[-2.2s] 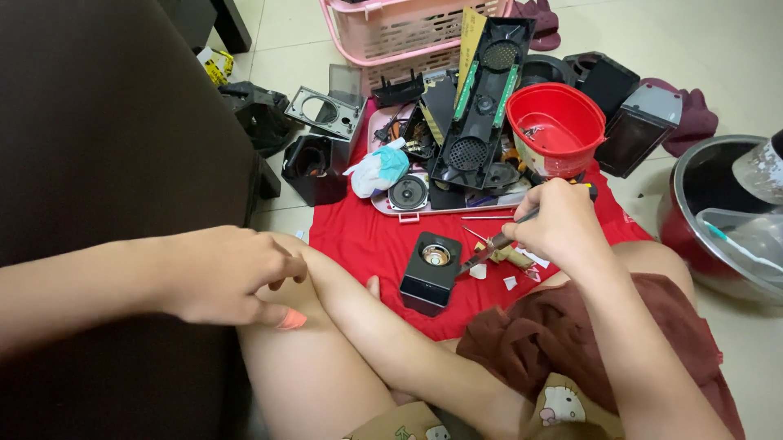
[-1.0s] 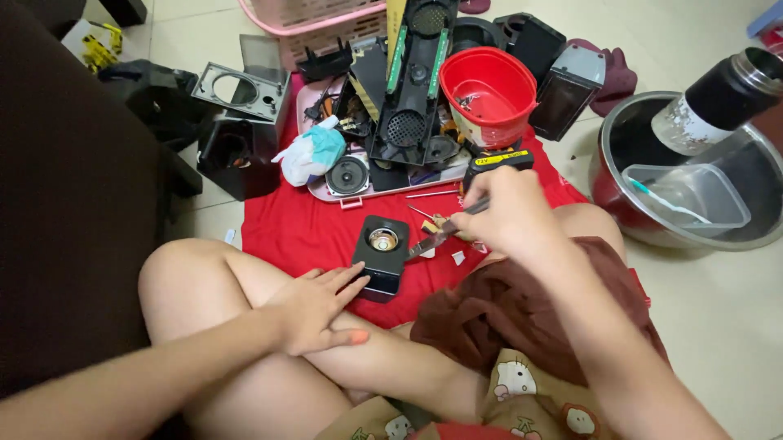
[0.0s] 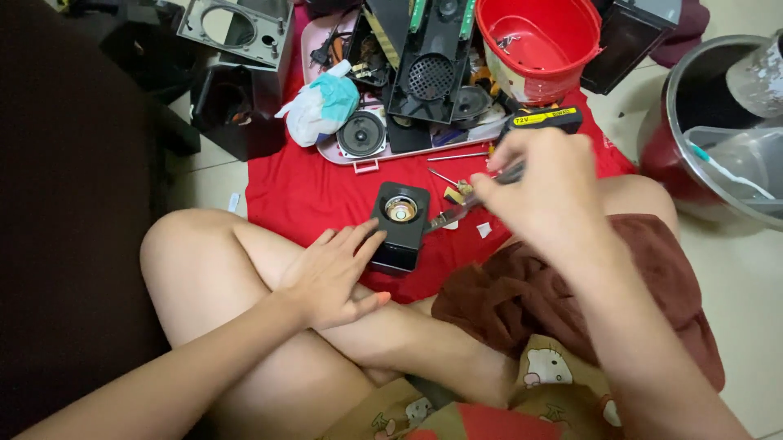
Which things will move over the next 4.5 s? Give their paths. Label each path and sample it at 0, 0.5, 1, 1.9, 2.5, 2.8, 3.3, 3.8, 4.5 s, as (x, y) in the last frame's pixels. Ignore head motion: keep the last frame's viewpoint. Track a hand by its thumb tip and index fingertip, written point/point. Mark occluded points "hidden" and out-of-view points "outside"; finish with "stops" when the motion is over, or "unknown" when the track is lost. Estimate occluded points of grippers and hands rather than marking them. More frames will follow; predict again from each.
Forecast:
knife with silver metal handle: (475, 199) (454, 193) (466, 189) (478, 205) (474, 199) (460, 208) (435, 208) (440, 210) (460, 202)
left hand: (388, 298)/(384, 233) (390, 303)/(381, 236) (389, 301)/(384, 236) (398, 302)/(379, 236) (402, 297)/(383, 235) (404, 293)/(386, 237) (392, 275)/(373, 249) (365, 247)/(362, 257) (379, 272)/(390, 237)
right hand: (484, 184)/(490, 171) (466, 167)/(467, 164) (489, 160)/(499, 156) (420, 200)/(421, 215) (429, 184)/(431, 207) (472, 150)/(467, 177) (443, 122)/(439, 188) (466, 113)/(447, 195) (522, 103)/(513, 159)

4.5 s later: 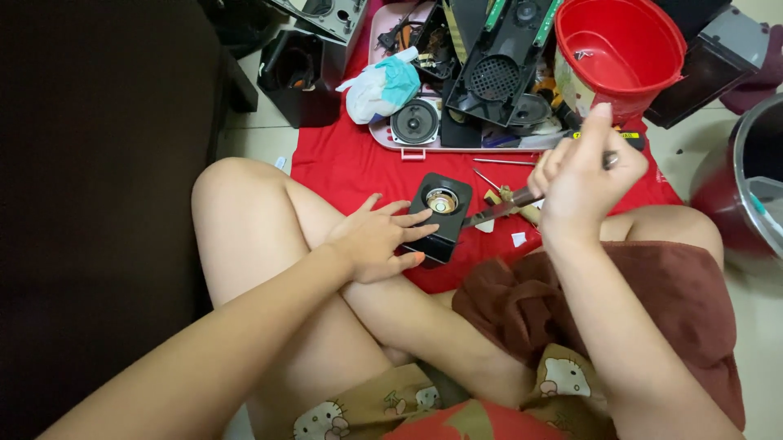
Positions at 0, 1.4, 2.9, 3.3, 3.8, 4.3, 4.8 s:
knife with silver metal handle: (521, 199) (487, 197) (534, 211) (532, 212) (531, 215) (535, 216) (527, 214)
left hand: (417, 258)/(431, 227) (414, 261)/(425, 233) (282, 187)/(280, 156) (313, 210)/(305, 190) (318, 212)/(317, 199) (293, 239)/(295, 218) (243, 238)/(238, 213)
right hand: (609, 109)/(587, 164) (481, 126)/(481, 192) (540, 156)/(538, 195) (541, 156)/(530, 199) (539, 159)/(531, 201) (542, 162)/(532, 203) (545, 163)/(545, 203)

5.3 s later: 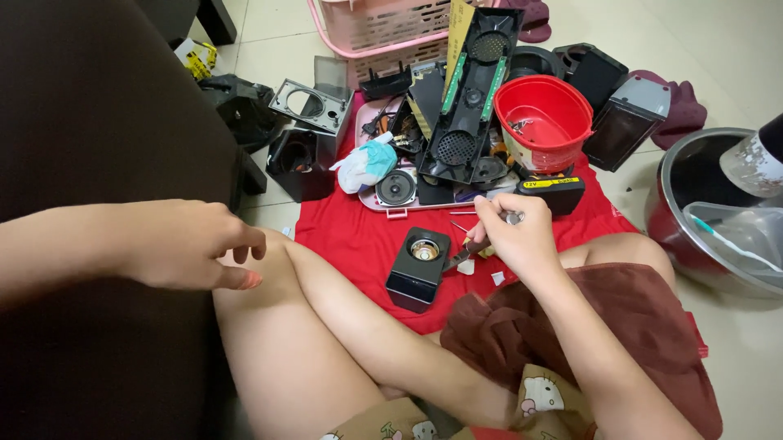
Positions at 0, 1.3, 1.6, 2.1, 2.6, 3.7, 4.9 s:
left hand: (251, 278)/(247, 264) (321, 266)/(322, 245) (286, 255)/(282, 244) (268, 253)/(264, 236) (287, 244)/(285, 233) (301, 271)/(298, 254) (395, 296)/(388, 258)
right hand: (481, 202)/(484, 234) (477, 202)/(486, 209) (479, 202)/(481, 215) (484, 206)/(482, 214) (475, 209)/(475, 221) (478, 214)/(478, 224) (474, 234)/(479, 233)

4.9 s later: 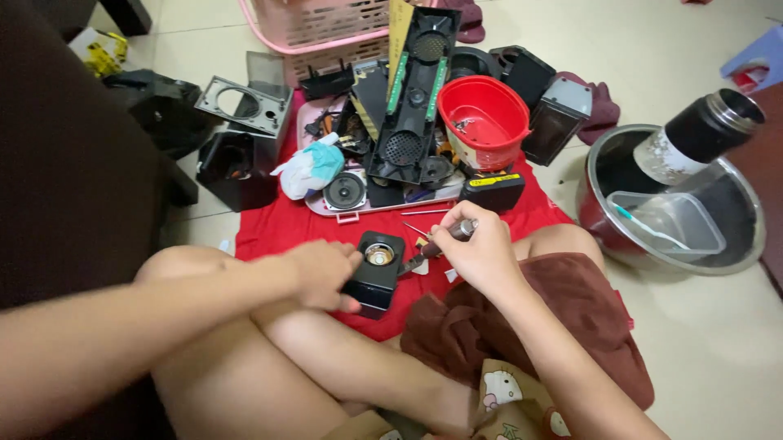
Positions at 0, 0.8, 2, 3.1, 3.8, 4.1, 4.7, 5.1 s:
knife with silver metal handle: (434, 247) (407, 246) (430, 237) (434, 243) (450, 263) (464, 271) (438, 242) (443, 259)
left hand: (355, 307)/(346, 267) (410, 321)/(387, 242) (408, 311)/(387, 234) (406, 310)/(384, 235) (304, 343)/(285, 309) (313, 352)/(282, 303) (381, 259)/(372, 245) (378, 251)/(369, 229)
right hand: (431, 238)/(436, 236) (413, 245)/(415, 234) (439, 239)/(436, 232) (443, 248)/(441, 236) (468, 263)/(475, 251) (484, 267)/(477, 263) (451, 230)/(471, 204) (489, 214)/(496, 245)

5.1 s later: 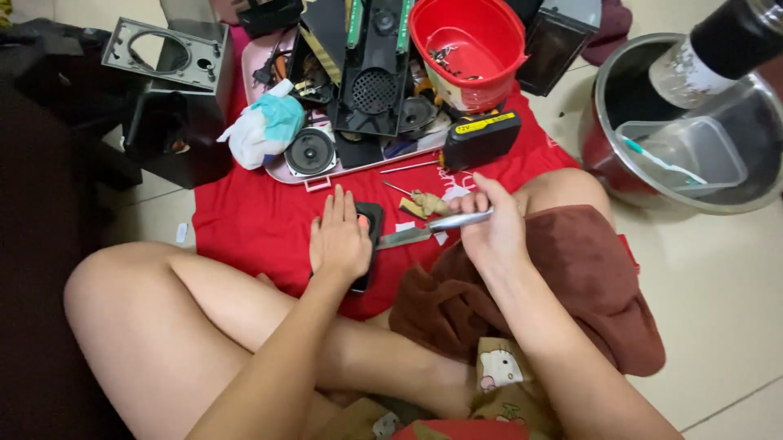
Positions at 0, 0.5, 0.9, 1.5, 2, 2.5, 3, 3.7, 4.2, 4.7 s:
knife with silver metal handle: (432, 227) (426, 210) (416, 211) (413, 200) (435, 210) (473, 208) (430, 222) (376, 217) (432, 243) (467, 240)
left hand: (359, 219)/(348, 194) (364, 220)/(351, 193) (365, 221)/(354, 194) (364, 221)/(354, 194) (362, 220)/(352, 192) (324, 234)/(301, 229) (378, 295)/(321, 233) (384, 286)/(318, 233) (383, 279)/(318, 237) (382, 278)/(322, 235)
right hand: (481, 170)/(492, 207) (464, 139)/(472, 185) (450, 137)/(446, 167) (440, 129)/(436, 155) (484, 141)/(487, 173) (545, 164)/(547, 181) (486, 143)/(490, 187) (383, 191)/(379, 192) (486, 228)/(469, 244) (536, 230)/(517, 241)

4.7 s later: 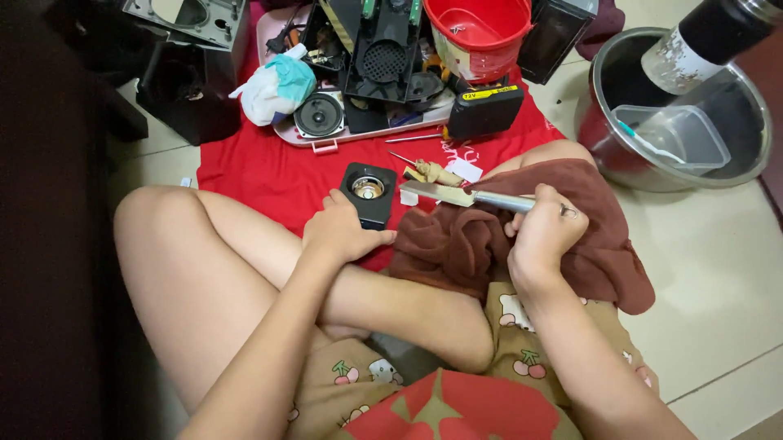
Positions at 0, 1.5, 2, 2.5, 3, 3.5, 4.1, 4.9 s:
knife with silver metal handle: (477, 197) (415, 141) (423, 128) (463, 143) (416, 162) (446, 162) (429, 136) (477, 187)
left hand: (390, 236)/(333, 195) (395, 246)/(327, 204) (395, 247)/(340, 214) (400, 247)/(335, 209) stops
right hand: (543, 186)/(524, 197) (419, 86)/(425, 112) (423, 74)/(425, 106) (506, 91)/(522, 104) (414, 115)/(429, 141) (449, 128)/(457, 147) (428, 87)/(430, 115) (508, 161)/(501, 177)

